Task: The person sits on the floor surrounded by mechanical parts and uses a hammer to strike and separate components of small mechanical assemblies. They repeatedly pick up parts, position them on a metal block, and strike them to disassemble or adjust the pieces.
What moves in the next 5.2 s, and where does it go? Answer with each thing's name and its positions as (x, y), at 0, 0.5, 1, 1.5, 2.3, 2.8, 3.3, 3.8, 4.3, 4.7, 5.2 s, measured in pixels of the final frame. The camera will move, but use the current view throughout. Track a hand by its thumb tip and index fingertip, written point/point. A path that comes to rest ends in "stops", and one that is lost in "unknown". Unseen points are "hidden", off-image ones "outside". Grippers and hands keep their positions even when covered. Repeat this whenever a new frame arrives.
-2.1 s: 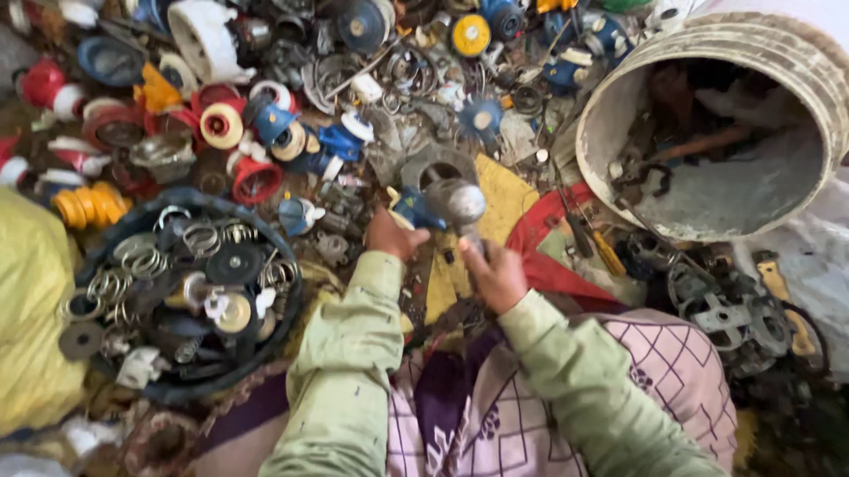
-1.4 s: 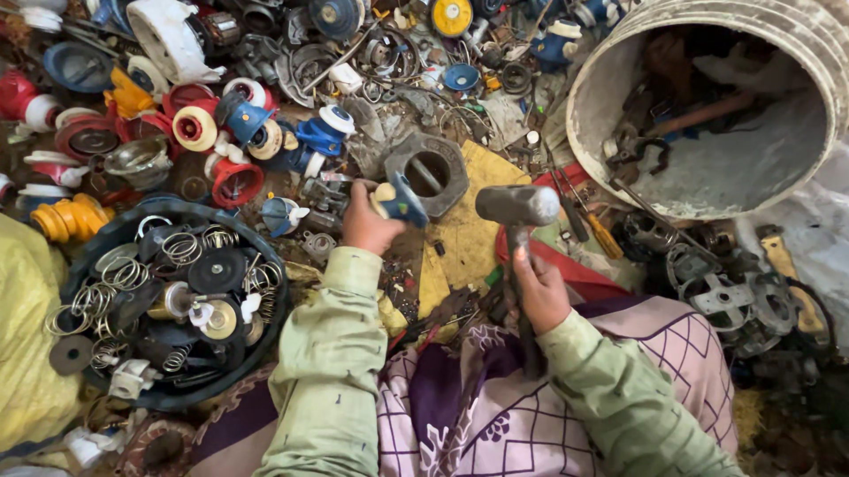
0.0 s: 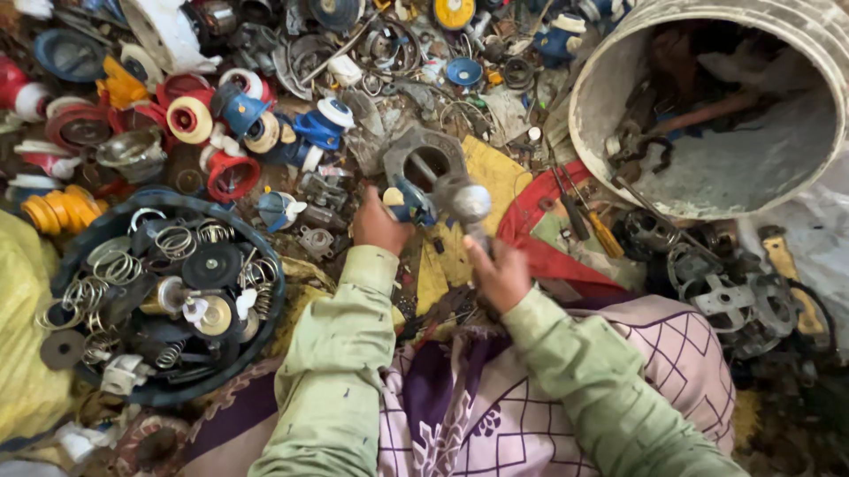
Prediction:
metal hammer with dark handle: (468, 216) (514, 218) (508, 222) (499, 216) (477, 217) (465, 208) (477, 198) (472, 201) (471, 201) (471, 202) (451, 206)
blue gas regulator with cream knob: (409, 203) (417, 193) (418, 199) (403, 202) (406, 218) (422, 242) (411, 224) (411, 222) (402, 200) (406, 209) (401, 208)
left hand: (412, 223)/(383, 195) (421, 221)/(394, 184) (420, 217)/(400, 185) (412, 233)/(368, 195) (415, 246)/(389, 210) (417, 242)/(404, 226) (384, 206)/(399, 207) (384, 206)/(409, 210) (410, 224)/(386, 190) (428, 236)/(400, 206) (423, 232)/(396, 206)
right hand: (464, 239)/(474, 255) (505, 238)/(506, 260) (501, 243)/(501, 260) (493, 238)/(498, 256) (482, 245)/(485, 249) (467, 226)/(479, 240) (476, 216)/(471, 245) (473, 220)/(472, 250) (470, 221)/(471, 250) (467, 219)/(473, 248) (450, 230)/(468, 248)

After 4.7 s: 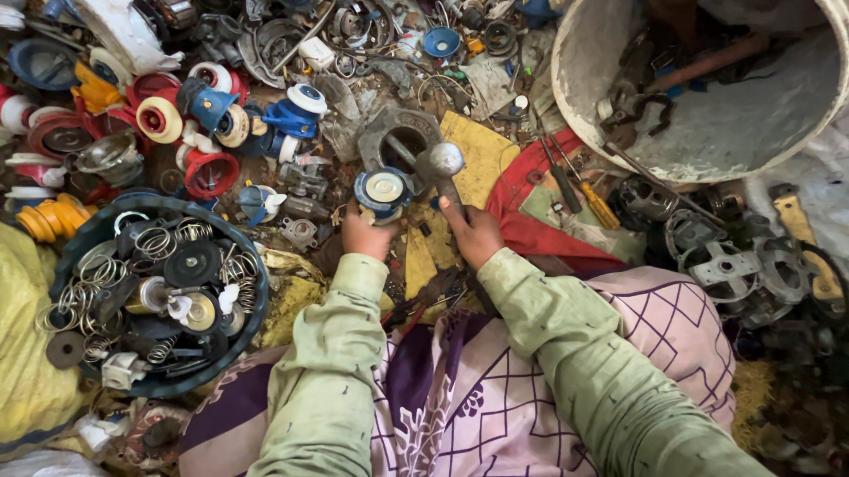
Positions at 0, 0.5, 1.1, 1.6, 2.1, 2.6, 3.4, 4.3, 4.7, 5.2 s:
metal hammer with dark handle: (444, 183) (424, 188) (424, 188) (454, 175) (458, 172) (452, 175) (411, 197) (448, 196) (458, 183) (395, 203)
blue gas regulator with cream knob: (382, 193) (377, 193) (380, 193) (364, 184) (386, 197) (382, 202) (389, 208) (396, 210) (381, 201) (379, 210)
left hand: (406, 220)/(376, 191) (400, 216)/(372, 192) (381, 218)/(366, 185) (372, 212)/(354, 178) (370, 208)/(373, 192) (352, 191)/(357, 187) (355, 201)/(363, 200) (366, 197)/(378, 202) (351, 190)/(387, 222) (341, 187)/(376, 190)
right hand: (440, 201)/(451, 229) (424, 213)/(446, 231) (424, 212)/(444, 227) (452, 198)/(459, 228) (455, 191)/(458, 223) (451, 197)/(455, 227) (414, 219)/(439, 231) (448, 228)/(447, 234) (457, 207)/(458, 233) (405, 224)/(429, 222)

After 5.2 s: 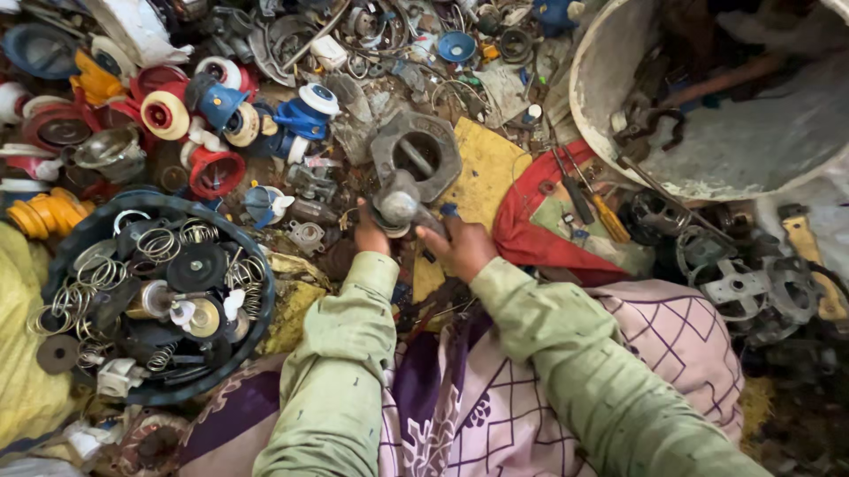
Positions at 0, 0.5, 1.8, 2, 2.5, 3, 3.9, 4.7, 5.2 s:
metal hammer with dark handle: (410, 211) (424, 200) (477, 329) (477, 329) (477, 329) (477, 329) (477, 329) (475, 299) (503, 299)
blue gas regulator with cream knob: (389, 216) (389, 217) (420, 278) (426, 265) (433, 262) (447, 261) (383, 234) (341, 221) (388, 266)
black rubber diaphragm disc: hidden hidden hidden hidden hidden (479, 266) (464, 236) (152, 261) (152, 261)
metal coil spring: hidden hidden hidden (441, 271) hidden hidden hidden (153, 241) (153, 241)
left hand: (352, 191)/(385, 195) (354, 197)/(388, 211) (391, 245)/(411, 244) (401, 240)/(418, 243) (417, 248)/(419, 247) (450, 257)/(445, 243) (351, 220)/(375, 214) (337, 201)/(323, 196) (381, 250)/(384, 255)
right hand: (420, 232)/(442, 231) (426, 224)/(451, 228) (453, 287)/(458, 261) (446, 297)/(455, 260) (455, 279)/(452, 264) (478, 261)/(474, 261) (462, 255)/(461, 249) (461, 297)/(488, 255) (485, 313)/(502, 279)

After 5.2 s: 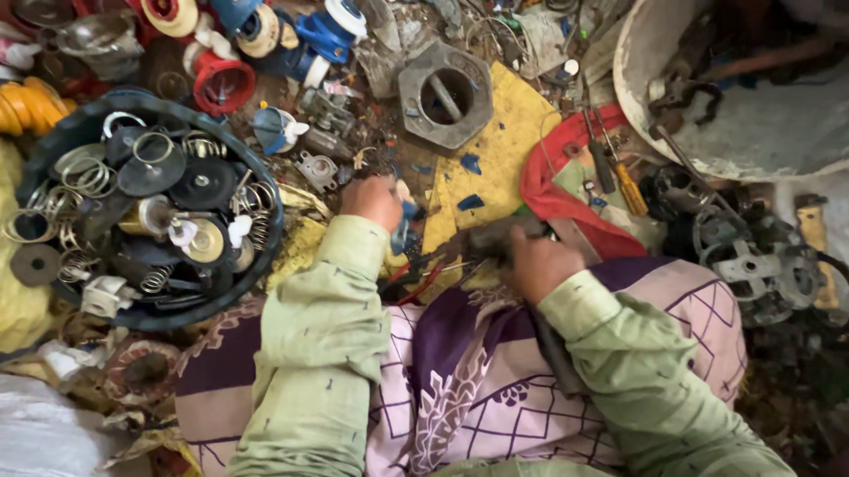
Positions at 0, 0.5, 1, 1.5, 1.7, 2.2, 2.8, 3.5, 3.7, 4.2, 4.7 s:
blue gas regulator with cream knob: (403, 212) hidden hidden hidden hidden (380, 229) stops
bunch of blue plastic fragments: hidden hidden hidden (425, 177) (413, 174) (339, 156) (291, 146) (292, 147) (296, 146) (304, 145) (302, 139)
left hand: (397, 194)/(399, 200) (390, 212)/(385, 207) (416, 220)/(415, 221) (423, 168)/(423, 161) (376, 139)/(408, 146) (308, 133)/(324, 132) (249, 120)/(275, 116) (248, 118)/(274, 115) (252, 117)/(278, 113) (257, 122)/(281, 115) (263, 121)/(280, 106)
right hand: (503, 268)/(523, 236) (481, 206)/(475, 195) (477, 178)/(480, 161) (483, 150)/(494, 144) (442, 147)/(458, 115) (392, 106)/(401, 100) (396, 159)/(385, 141) (376, 165)/(369, 150) (374, 163)/(368, 148) (370, 130)/(368, 111) (416, 173)/(412, 162)

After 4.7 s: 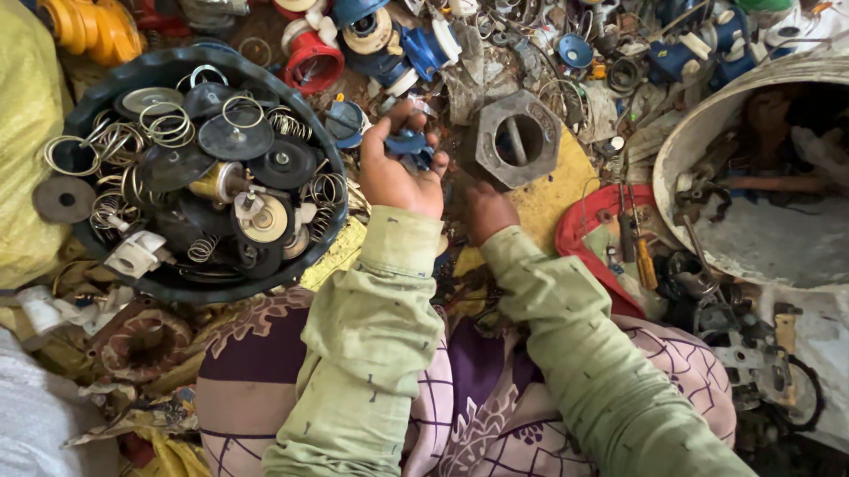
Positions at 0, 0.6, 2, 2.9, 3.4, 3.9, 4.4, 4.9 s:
bunch of blue plastic fragments: (410, 147) (411, 151) (439, 160) stops
left hand: (379, 119)/(401, 110) (385, 120)/(404, 118) (417, 123)/(439, 133) (417, 122)/(440, 131) (418, 121)/(442, 130) (423, 128)/(454, 135) (420, 124)/(447, 134) (421, 125)/(446, 133)
right hand: (469, 201)/(469, 191) (450, 210)/(461, 192) (522, 137)/(519, 130) (525, 134)/(517, 128) (546, 145)/(551, 133) (536, 124)/(532, 107) (509, 135)/(515, 140) (506, 124)/(511, 118)

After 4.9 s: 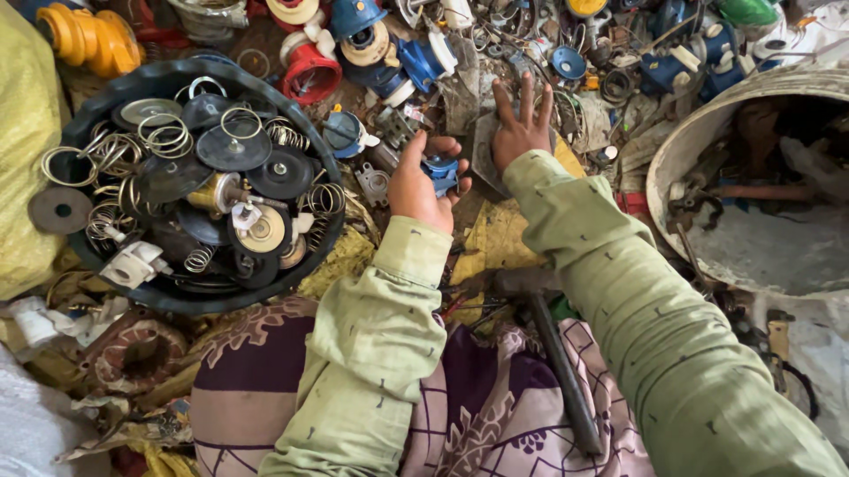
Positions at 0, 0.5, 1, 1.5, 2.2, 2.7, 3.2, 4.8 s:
bunch of blue plastic fragments: (440, 174) (441, 173) (446, 180) (446, 179) (456, 184) (440, 177) (465, 184) (462, 183)
left hand: (418, 136)/(443, 144) (416, 135)/(442, 144) (418, 139)/(451, 146) (431, 141)/(445, 155) (436, 147)/(459, 159) (420, 143)/(442, 153) (443, 142)/(461, 157) (430, 143)/(465, 147)
right hand: (501, 134)/(506, 128) (501, 150)/(499, 136) (554, 138)/(549, 114) (544, 148)/(557, 145) (508, 147)/(510, 153) (511, 149)/(512, 141) (536, 58)/(542, 33) (572, 20)/(572, 14)

